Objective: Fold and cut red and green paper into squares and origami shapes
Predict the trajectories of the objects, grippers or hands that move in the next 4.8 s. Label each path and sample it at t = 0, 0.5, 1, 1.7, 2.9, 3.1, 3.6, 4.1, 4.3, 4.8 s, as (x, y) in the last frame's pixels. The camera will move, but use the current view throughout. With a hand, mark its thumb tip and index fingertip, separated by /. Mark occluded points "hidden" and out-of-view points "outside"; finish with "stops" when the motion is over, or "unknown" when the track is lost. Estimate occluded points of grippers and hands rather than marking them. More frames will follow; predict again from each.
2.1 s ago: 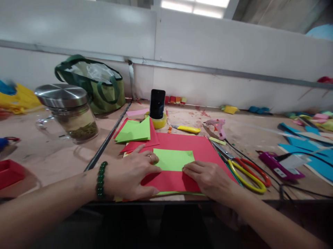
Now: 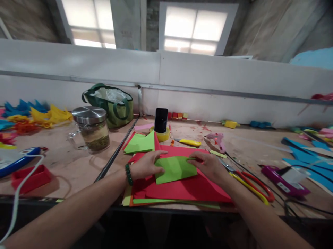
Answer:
green square origami sheet: (176, 169) (174, 168) (181, 157) (177, 180) (179, 174) (180, 172) (175, 171) (172, 173) (175, 175) (176, 177)
left hand: (165, 172)/(168, 155) (171, 185)/(174, 168) (162, 157)/(166, 156) (156, 184)/(159, 184) (161, 176)/(159, 179) (162, 171)/(151, 175) (160, 170)/(151, 174) (171, 165)/(163, 164) (177, 165)/(173, 157) (174, 163)/(177, 155)
right hand: (190, 160)/(188, 160) (189, 165)/(186, 167) (201, 160)/(199, 160) (208, 198)/(192, 194) (203, 188)/(198, 190) (199, 181)/(201, 187) (179, 169)/(187, 164) (177, 172)/(182, 166) (177, 172)/(181, 166) (178, 167)/(181, 165)

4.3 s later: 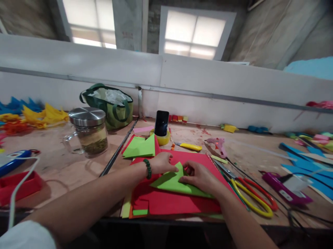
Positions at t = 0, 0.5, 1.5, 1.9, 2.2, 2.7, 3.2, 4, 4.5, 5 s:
green square origami sheet: (176, 181) (178, 184) (177, 199) (177, 199) (176, 198) (177, 200) (178, 200) (182, 199) (180, 193) (173, 173)
left hand: (179, 171)/(174, 162) (176, 169)/(179, 160) (183, 191)/(180, 167) (184, 192)/(179, 170) (187, 183)/(178, 163) (182, 167)/(178, 164) (183, 183)/(177, 185) (187, 178)/(180, 185) (183, 172)/(177, 179) (170, 162)/(177, 156)
right hand: (178, 178)/(182, 172) (180, 173)/(182, 171) (185, 192)/(184, 179) (185, 192)/(185, 184) (185, 192)/(185, 183) (186, 194)/(185, 184) (186, 188)/(184, 181) (184, 180)/(193, 190) (184, 178)/(191, 187) (181, 168)/(179, 163)

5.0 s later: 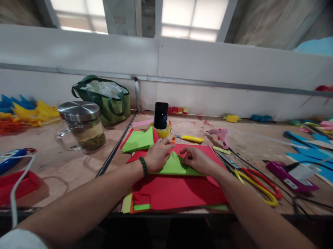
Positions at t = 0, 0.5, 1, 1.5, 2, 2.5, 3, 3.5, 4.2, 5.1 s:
left hand: (171, 155)/(178, 149) (162, 168)/(174, 176) (159, 169)/(174, 178) (158, 169)/(172, 176) (158, 170)/(175, 181) (157, 172)/(174, 181) (161, 176)/(177, 177) (158, 182)/(172, 181) (147, 183)/(159, 175) (141, 194)/(150, 179)
right hand: (182, 161)/(180, 156) (184, 160)/(180, 157) (187, 175)/(174, 180) (198, 176)/(187, 181) (183, 183)/(182, 186) (207, 186)/(200, 188) unknown

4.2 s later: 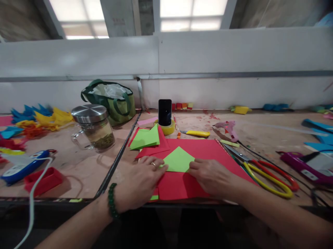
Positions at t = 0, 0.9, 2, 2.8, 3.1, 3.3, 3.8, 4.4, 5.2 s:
green square origami sheet: (178, 161) (181, 163) (188, 165) (187, 170) (192, 180) (193, 190) (187, 171) (181, 170) (181, 171)
left hand: (155, 177)/(166, 169) (150, 187)/(157, 174) (162, 177)/(172, 163) (163, 172)/(181, 162) (161, 177)/(170, 176) (163, 187)/(176, 181) (166, 179)/(169, 178) (163, 179)/(169, 165) (163, 196)/(165, 185)
right hand: (195, 175)/(192, 180) (224, 179)/(210, 179) (196, 162)/(192, 146) (207, 163)/(208, 165) (226, 187)/(222, 186) (225, 194)/(211, 196) (202, 177)/(197, 154) (198, 167)/(196, 155) (220, 182)/(209, 182)

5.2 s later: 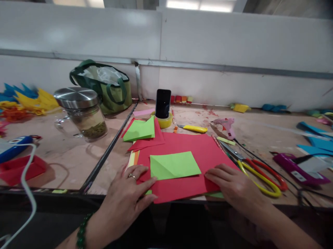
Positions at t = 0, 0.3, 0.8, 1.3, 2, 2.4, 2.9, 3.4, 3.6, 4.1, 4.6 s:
green square origami sheet: (175, 166) (175, 166) (169, 161) (184, 176) (183, 164) (186, 161) (186, 163) (189, 159) (185, 156) (191, 163) (181, 167)
left hand: (154, 190)/(157, 179) (161, 174)/(155, 147) (152, 180)/(172, 157) (146, 180)/(162, 179) (163, 165)/(156, 138) (188, 194)/(185, 170) (177, 190)/(170, 171) (173, 165)/(166, 141) (173, 166)/(171, 142) (180, 174)/(178, 139) (155, 180)/(166, 160)
right hand: (213, 179)/(202, 178) (209, 166)/(199, 167) (185, 167)/(178, 167) (202, 183)/(195, 179) (200, 167)/(208, 147) (201, 169)/(199, 159) (216, 182)/(204, 180) (208, 164)/(205, 164) (191, 157)/(194, 144) (202, 153)/(198, 145) (210, 174)/(196, 175)

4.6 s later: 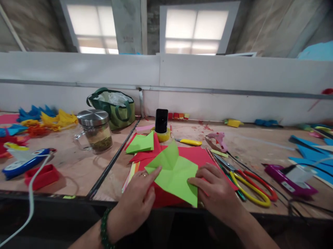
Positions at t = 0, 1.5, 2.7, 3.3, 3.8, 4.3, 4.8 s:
green square origami sheet: (174, 173) (169, 169) (172, 176) (171, 170) (169, 166) stops
left hand: (152, 185)/(162, 168) (160, 187)/(164, 180) (165, 202)/(162, 182) (172, 216)/(166, 186) (166, 181)/(166, 172) (159, 189)/(170, 181) (159, 189)/(169, 188)
right hand: (199, 180)/(188, 181) (187, 189)/(181, 180) (197, 189)/(187, 190) (184, 191)/(181, 187) (179, 176)/(185, 180) (178, 175)/(182, 179) (178, 174)/(182, 178)

